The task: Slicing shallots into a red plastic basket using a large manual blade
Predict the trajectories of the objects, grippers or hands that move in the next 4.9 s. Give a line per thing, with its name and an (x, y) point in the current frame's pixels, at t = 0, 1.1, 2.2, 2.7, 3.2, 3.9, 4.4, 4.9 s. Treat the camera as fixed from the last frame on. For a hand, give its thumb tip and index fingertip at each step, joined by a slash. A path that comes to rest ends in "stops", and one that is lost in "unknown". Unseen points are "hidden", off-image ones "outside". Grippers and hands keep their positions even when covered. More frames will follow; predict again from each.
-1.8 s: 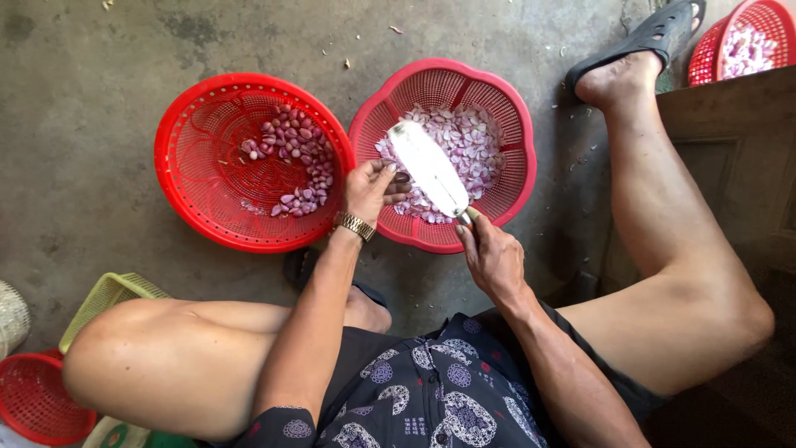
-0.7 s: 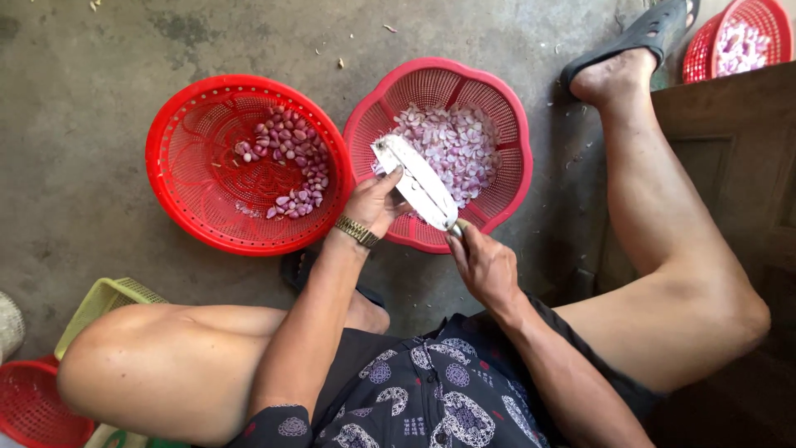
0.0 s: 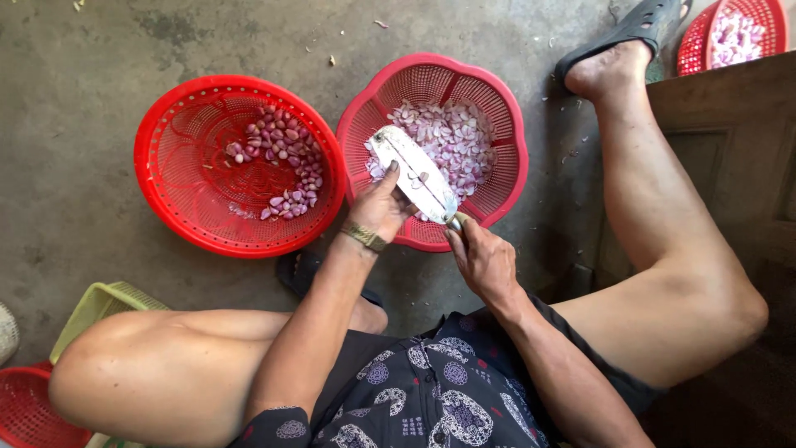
large metal slicing blade with handle: (415, 175) (422, 165) (410, 172) (418, 167) (411, 181) (427, 164) (416, 170) (424, 159)
left hand: (399, 160)/(407, 172) (305, 186)/(298, 182) (383, 159)/(397, 177) (393, 163)/(403, 174) (394, 156)/(392, 168) (413, 170)/(423, 180) (401, 165)/(407, 178) (309, 179)/(308, 176)

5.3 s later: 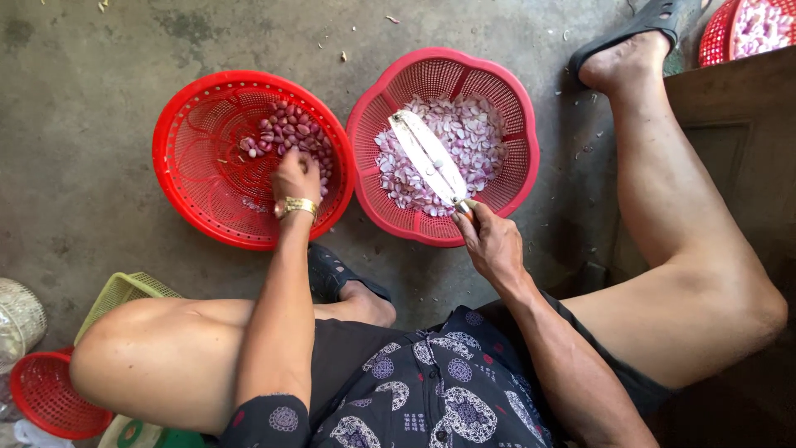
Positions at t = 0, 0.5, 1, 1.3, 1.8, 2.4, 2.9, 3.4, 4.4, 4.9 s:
large metal slicing blade with handle: (430, 159) (429, 171) (417, 182) (422, 174) (440, 151) (433, 157) (427, 158) (431, 157) (422, 180) (418, 176)
left hand: (308, 160)/(308, 159) (385, 147)/(394, 162) (399, 151)/(408, 160) (408, 161)/(410, 165) (429, 179)/(430, 184) (310, 178)/(307, 172) (362, 140)/(365, 143) (423, 163)/(428, 177) (407, 159)/(405, 157) (403, 156)/(405, 161)
right hand: (457, 216)/(464, 205) (459, 229)/(467, 213) (452, 239)/(460, 222) (455, 231)/(463, 215) (467, 212)/(475, 199) (457, 215)/(466, 205) (455, 218)/(464, 205) (459, 217)/(467, 201) (454, 237)/(461, 222) (451, 234)/(460, 218)

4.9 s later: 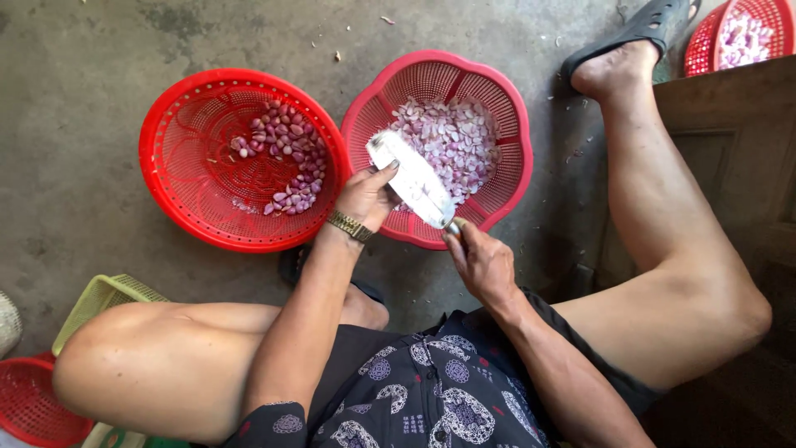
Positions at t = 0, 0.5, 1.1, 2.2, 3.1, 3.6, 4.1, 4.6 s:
large metal slicing blade with handle: (413, 179) (435, 157) (423, 160) (413, 176) (414, 171) (433, 154) (422, 162) (419, 162)
left hand: (398, 159)/(400, 164) (308, 155)/(300, 149) (287, 163)/(292, 172) (379, 152)/(389, 166) (399, 162)/(405, 167) (323, 150)/(325, 143) (302, 186)/(298, 188) (353, 147)/(357, 141)
right hand: (446, 238)/(454, 221) (456, 219)/(462, 210) (449, 220)/(454, 212) (444, 233)/(452, 218) (447, 230)/(455, 216) (456, 216)/(465, 213) (450, 220)/(456, 213) (446, 221)/(456, 217)

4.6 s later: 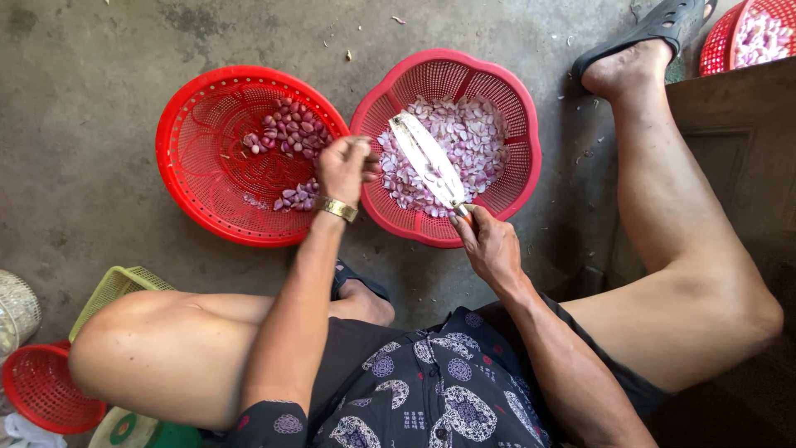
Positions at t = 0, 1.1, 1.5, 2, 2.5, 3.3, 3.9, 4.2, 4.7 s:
large metal slicing blade with handle: (429, 161) (487, 129) (473, 130) (457, 130) (422, 176) (424, 177) (431, 173) (433, 164) (437, 160)
left hand: (363, 145)/(368, 139) (384, 159)/(385, 155) (396, 136)/(398, 132) (405, 136)/(407, 133) (388, 141)/(398, 144) (420, 166)/(422, 164) (423, 162)/(426, 167) (379, 145)/(366, 137) (297, 195)/(284, 185)
right hand: (455, 219)/(465, 216) (491, 195)/(487, 216) (485, 202)/(483, 206) (474, 202)/(474, 206) (458, 231)/(465, 216) (458, 236)/(465, 221) (459, 230)/(468, 218) (459, 222)/(465, 213) (460, 219)/(466, 214)

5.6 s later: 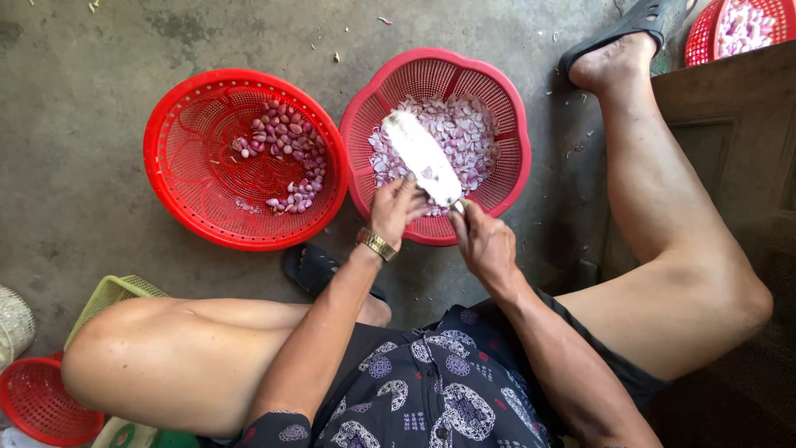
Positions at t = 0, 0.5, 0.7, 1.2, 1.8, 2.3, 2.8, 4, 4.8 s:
large metal slicing blade with handle: (424, 159) (423, 164) (418, 176) (416, 174) (415, 172) (431, 154) (423, 160) (411, 181) (420, 169)
left hand: (414, 168)/(423, 179) (408, 158)/(411, 177) (395, 153)/(398, 170) (398, 154)/(406, 169) (399, 156)/(404, 170) (333, 152)/(336, 146) (287, 197)/(283, 193) (380, 156)/(390, 173) (410, 165)/(411, 176)
right hand: (451, 217)/(458, 205) (452, 221)/(460, 210) (449, 233)/(456, 222) (450, 230)/(459, 219) (450, 231)/(457, 217) (455, 213)/(462, 207) (450, 215)/(456, 209) (441, 238)/(450, 230) (448, 226)/(456, 219)

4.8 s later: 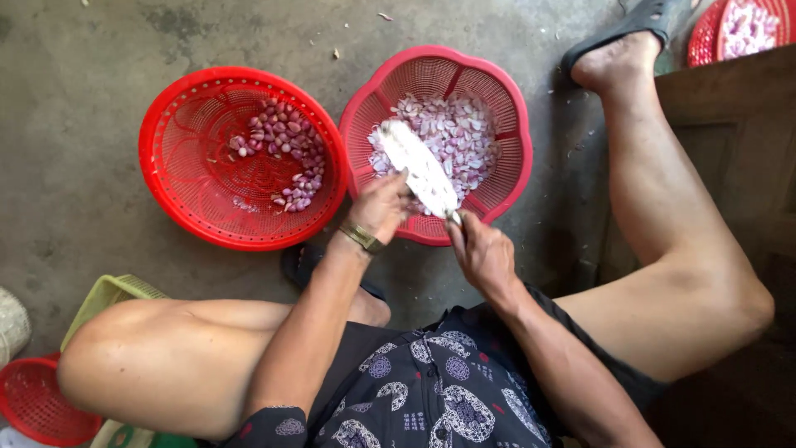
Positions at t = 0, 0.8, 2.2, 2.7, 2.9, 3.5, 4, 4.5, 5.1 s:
large metal slicing blade with handle: (420, 169) (424, 156) (412, 184) (422, 168) (413, 173) (416, 176) (435, 149) (426, 156) (411, 186)
left hand: (411, 166)/(412, 176) (424, 175)/(425, 182) (371, 154)/(380, 170) (403, 162)/(407, 173) (401, 155)/(408, 163) (403, 159)/(405, 165) (391, 162)/(391, 154) (313, 173)/(312, 176) (360, 152)/(369, 169)
right hand: (448, 227)/(457, 220) (451, 215)/(458, 207) (446, 240)/(453, 223) (451, 226)/(459, 214) (450, 232)/(456, 220) (451, 233)/(458, 221) (460, 211)/(468, 202) (452, 214)/(458, 208) (447, 239)/(455, 225)

